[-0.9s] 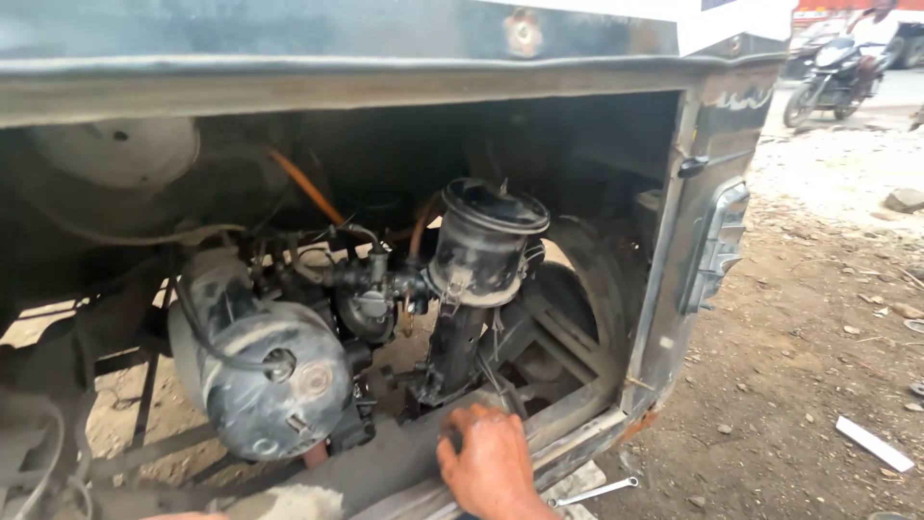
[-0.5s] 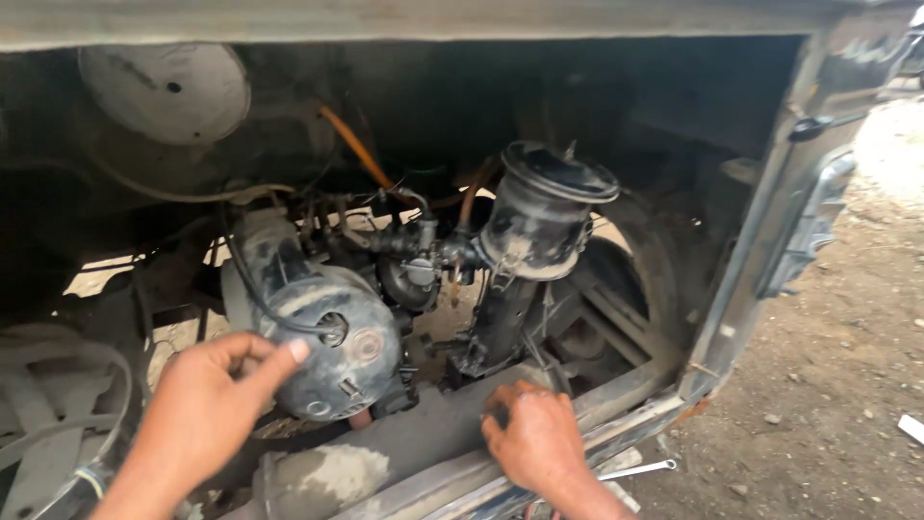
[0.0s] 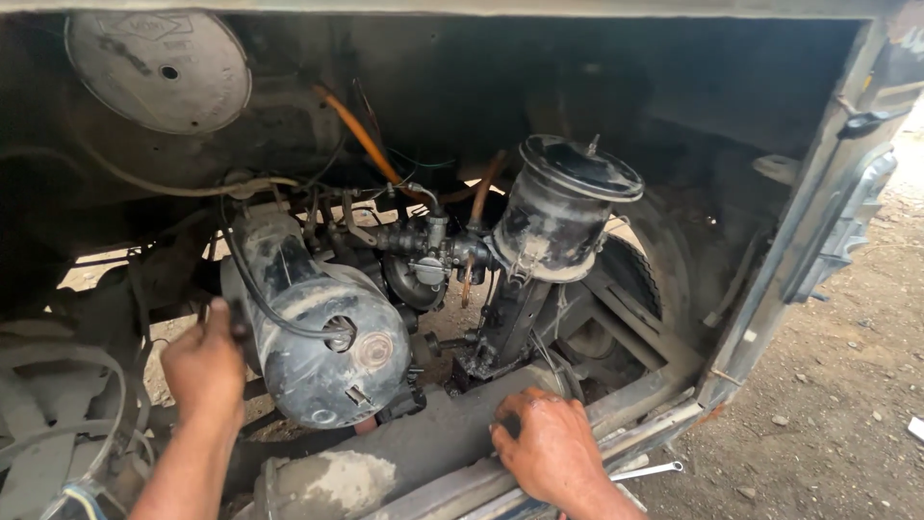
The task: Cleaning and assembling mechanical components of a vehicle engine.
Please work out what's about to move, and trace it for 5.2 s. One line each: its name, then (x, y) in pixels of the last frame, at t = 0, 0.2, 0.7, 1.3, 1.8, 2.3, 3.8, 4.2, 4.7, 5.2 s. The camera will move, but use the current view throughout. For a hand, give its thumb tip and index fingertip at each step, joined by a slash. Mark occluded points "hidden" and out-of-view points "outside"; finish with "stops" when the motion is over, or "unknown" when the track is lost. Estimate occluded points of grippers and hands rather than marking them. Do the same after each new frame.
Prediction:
left hand: (223, 305)/(244, 337) (235, 319)/(253, 349) (236, 338)/(242, 361) (245, 335)/(254, 362) (246, 333)/(257, 359) (241, 327)/(253, 350) (240, 328)/(252, 355) (240, 328)/(250, 352) (239, 329)/(247, 354) (237, 321)/(240, 344)
right hand: (496, 434)/(503, 418) (487, 428)/(493, 418) (410, 314)/(404, 317) (393, 295)/(386, 302) (389, 294)/(391, 295) (386, 291)/(388, 292) (385, 293)/(387, 291) (383, 291)/(388, 289) stops

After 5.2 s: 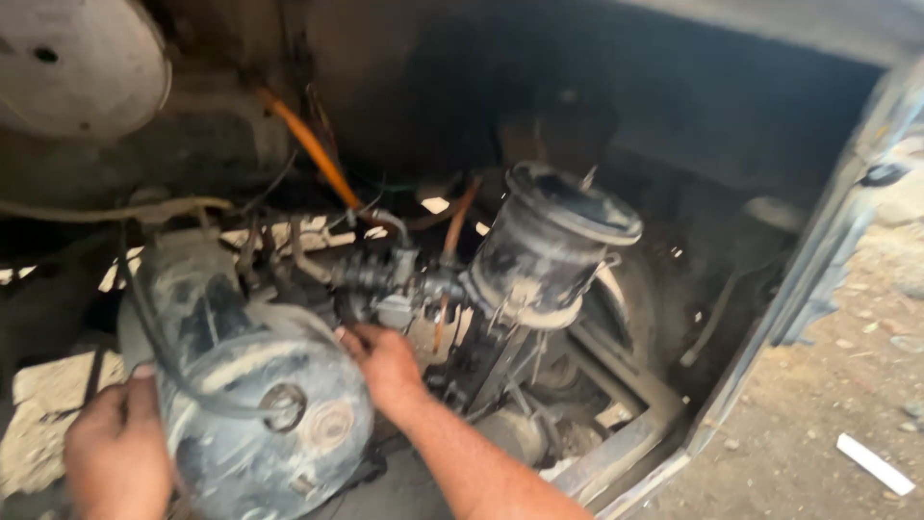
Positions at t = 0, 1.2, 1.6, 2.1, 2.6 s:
small round metal part: hidden (70, 414) (345, 476) (415, 484) hidden
left hand: (146, 374)/(150, 400) (43, 375)/(39, 374) (354, 482)/(359, 417) (419, 493)/(409, 434) (436, 508)/(415, 463)
right hand: (339, 333)/(350, 330) (356, 357)/(338, 322) (371, 368)/(363, 349) outside/(433, 483) (407, 402)/(413, 392)

